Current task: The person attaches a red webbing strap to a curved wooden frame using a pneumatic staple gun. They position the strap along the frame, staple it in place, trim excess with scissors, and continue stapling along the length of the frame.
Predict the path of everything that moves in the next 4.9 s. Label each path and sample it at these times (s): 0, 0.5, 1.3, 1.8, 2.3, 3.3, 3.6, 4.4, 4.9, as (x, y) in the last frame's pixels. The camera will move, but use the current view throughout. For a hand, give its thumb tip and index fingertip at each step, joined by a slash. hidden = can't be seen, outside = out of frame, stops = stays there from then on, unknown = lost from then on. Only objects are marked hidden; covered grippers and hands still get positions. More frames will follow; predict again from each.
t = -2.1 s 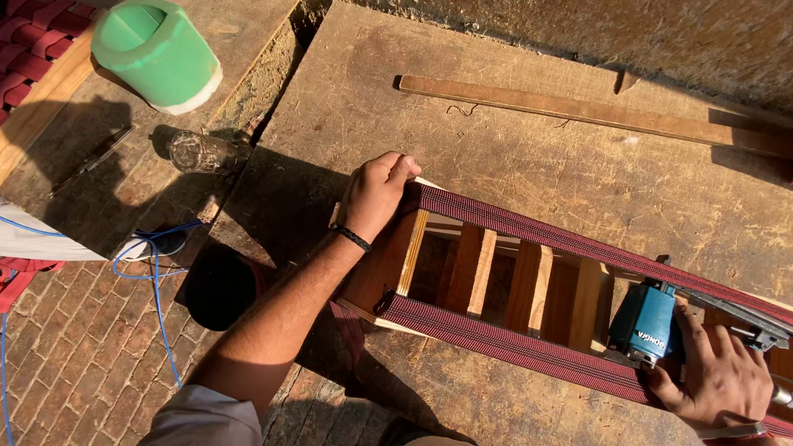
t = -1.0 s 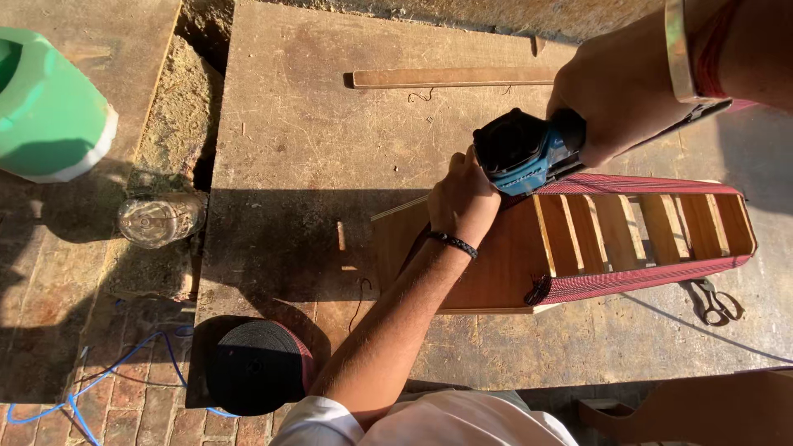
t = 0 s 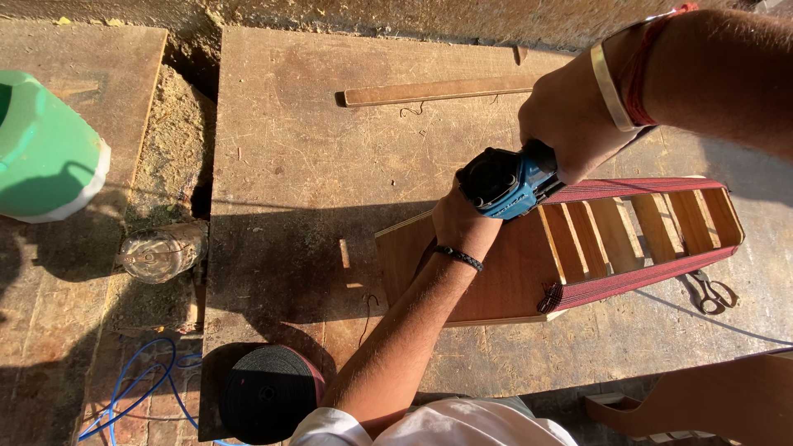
blue pneumatic staple gun: (511, 181) (497, 169) (542, 167) (633, 380) (608, 340) (612, 330) stops
large metal scissors: (709, 291) (709, 291) (709, 291) (709, 291) (709, 291) (662, 320) (636, 340) (570, 269) (478, 329)
red webbing strap from roll: (425, 256) (425, 257) (448, 290) (467, 316) (467, 316) (467, 316) (448, 314) (413, 311) (359, 246)
left hand: (498, 186)/(484, 176) (483, 195)/(479, 195) (485, 185)/(482, 169) (469, 196)/(470, 181) (738, 312)/(744, 308) (556, 285)/(552, 276) (466, 192)/(443, 183) (484, 199)/(477, 217) (357, 44)/(365, 63)
right hand: (570, 171)/(590, 158) (555, 158)/(566, 140) (595, 183)/(610, 179) (642, 420)/(648, 402) (620, 356)/(613, 333) (644, 342)/(650, 354) (660, 354)/(635, 382) (599, 266)/(585, 305) (475, 380)/(493, 398)

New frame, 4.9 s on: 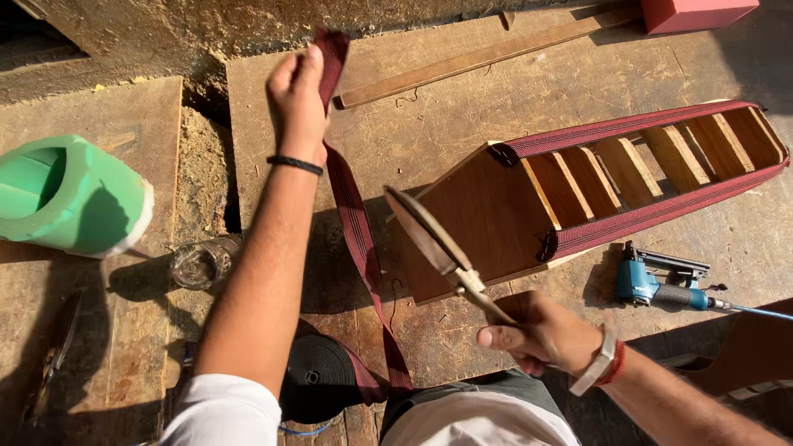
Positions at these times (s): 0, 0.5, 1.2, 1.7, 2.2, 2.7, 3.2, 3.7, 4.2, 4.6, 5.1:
blue pneumatic staple gun: (657, 280) (657, 280) (657, 280) (642, 270) (660, 274) (637, 253) (635, 231) (643, 183) (601, 245) (594, 257) (617, 198)
large metal scissors: (461, 275) (374, 290) (366, 294) (360, 297) stops
red webbing strap from roll: (353, 223) (379, 282) (405, 340) stops
right hand: (481, 332)/(506, 349) (376, 321)/(391, 315) (611, 315)/(627, 293) (631, 296)/(642, 250) (664, 289)/(640, 251) (639, 272)/(617, 225) (640, 250)/(628, 223) (648, 213)/(631, 197) (622, 254)/(592, 215) (611, 274)/(582, 232) (615, 234)/(604, 211)

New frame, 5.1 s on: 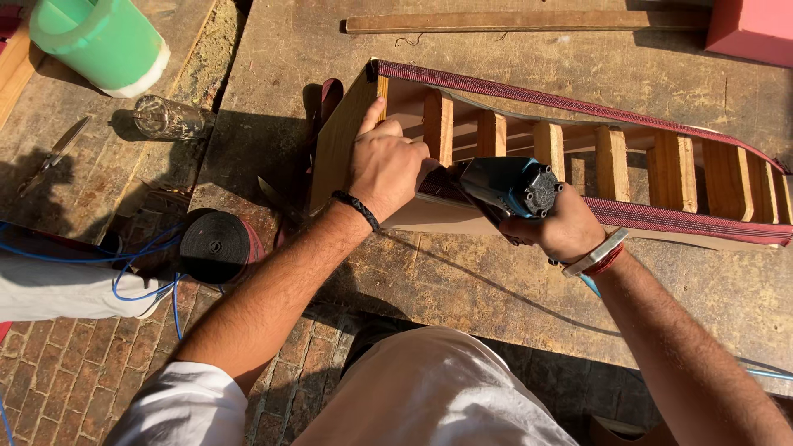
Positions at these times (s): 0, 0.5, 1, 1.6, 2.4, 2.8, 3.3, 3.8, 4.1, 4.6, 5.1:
blue pneumatic staple gun: (511, 188) (529, 227) (581, 275) (576, 258) (604, 210) (645, 272) (639, 264) (635, 262) (666, 219) (712, 229) (759, 208)
left hand: (408, 161)/(411, 168) (422, 162)/(426, 152) (497, 229)/(532, 199) (505, 228)/(536, 200) (510, 257)/(531, 211) (578, 221)/(568, 186) (597, 201)/(572, 202) (596, 196)/(574, 203) (593, 191)/(576, 203) (612, 195)/(610, 181) (635, 207)/(620, 206)
right hand: (506, 231)/(513, 207) (524, 253)/(536, 236) (601, 301)/(593, 253) (593, 282)/(587, 243) (618, 249)/(630, 240) (652, 294)/(650, 262) (647, 284)/(641, 242) (657, 287)/(645, 243) (669, 254)/(673, 232) (698, 263)/(703, 236) (745, 244)/(758, 236)

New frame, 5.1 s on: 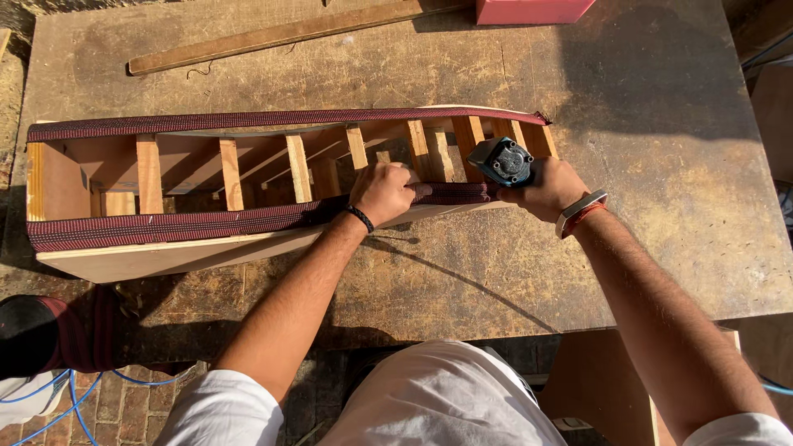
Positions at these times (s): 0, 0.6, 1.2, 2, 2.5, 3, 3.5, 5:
blue pneumatic staple gun: (503, 165) (476, 231) (473, 228) (484, 185) (469, 154) (521, 263) (520, 242) (531, 248)
curved wooden frame with webbing: (291, 180) (291, 180) (291, 180) (291, 180) (291, 180) (274, 175) (233, 177) (232, 174)
left hand: (418, 186)/(407, 189) (433, 178)/(413, 188) (433, 167)/(419, 182) (435, 168)/(414, 188) (423, 166)/(413, 175) (400, 170)/(386, 188) (398, 216)/(378, 213) (423, 194)/(414, 182)
right hand: (506, 199)/(521, 188) (508, 244)/(479, 201) (494, 241)/(471, 201) (501, 215)/(503, 194) (485, 193)/(490, 182) (533, 286)/(530, 261) (514, 243)/(510, 226) (468, 199)/(468, 194)

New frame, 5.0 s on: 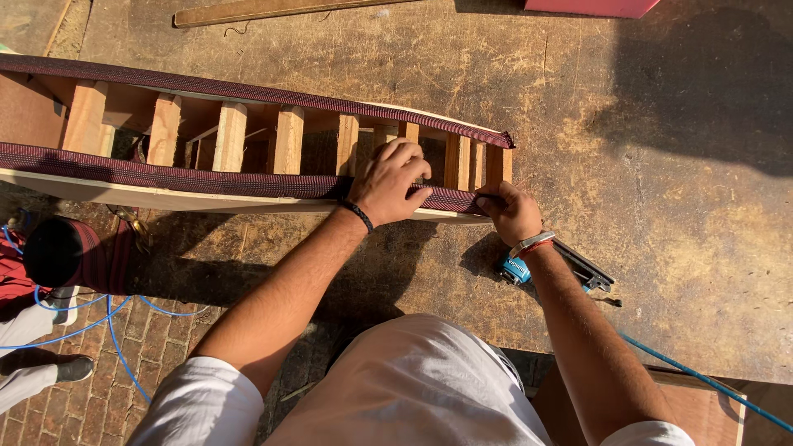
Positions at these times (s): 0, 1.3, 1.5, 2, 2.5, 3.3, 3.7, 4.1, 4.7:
blue pneumatic staple gun: (539, 265) (485, 249) (496, 241) (517, 184) (441, 228) (467, 200) (464, 173) (450, 180) (411, 222)
curved wooden frame with webbing: (254, 142) (254, 142) (254, 142) (254, 142) (254, 142) (254, 142) (254, 142) (254, 142) (293, 133)
left hand: (430, 189)/(423, 174) (452, 191)/(437, 191) (454, 190)/(437, 191) (435, 189)/(437, 177) (396, 176)/(382, 177) (396, 174)/(388, 176) (388, 175)/(381, 156) (254, 255)/(229, 231) (148, 114)/(141, 101)
right hand: (482, 201)/(482, 196) (498, 275)/(493, 224) (510, 262)/(508, 221) (519, 217)/(524, 200) (469, 253)/(458, 200) (481, 233)/(485, 200) (467, 210)/(463, 185) (451, 209)/(444, 178) (408, 249)/(426, 240)

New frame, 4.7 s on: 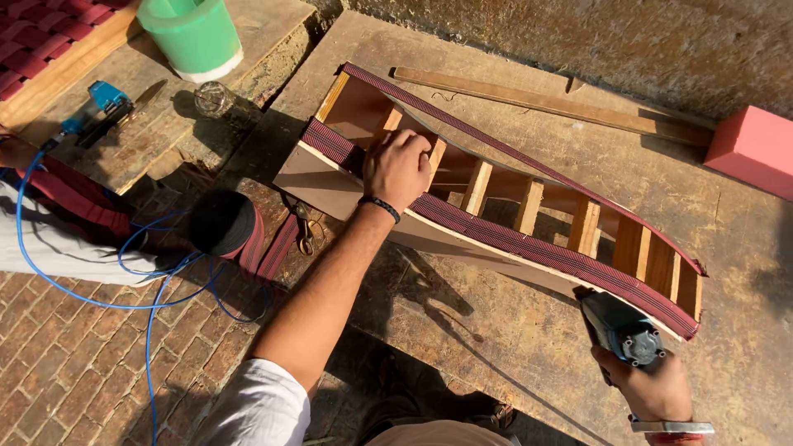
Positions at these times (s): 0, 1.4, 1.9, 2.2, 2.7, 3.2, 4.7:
blue pneumatic staple gun: (622, 332) (528, 290) (521, 302) (528, 298) (457, 166) (454, 168) (541, 209)
curved wooden frame with webbing: (489, 208) (472, 250) (469, 247) (465, 248) (447, 257) (436, 262) (463, 258)
left hand: (422, 162)/(421, 151) (399, 192)/(384, 166) (401, 186)/(390, 173) (401, 185)/(388, 175) (397, 186)/(380, 176) (398, 184)/(380, 178) (431, 209)/(419, 196)
right hand: (599, 354)/(612, 350) (528, 313)/(543, 299) (530, 327)/(542, 312) (539, 334)/(545, 314) (452, 205)/(466, 210) (457, 201)/(464, 206) (532, 243)/(543, 249)

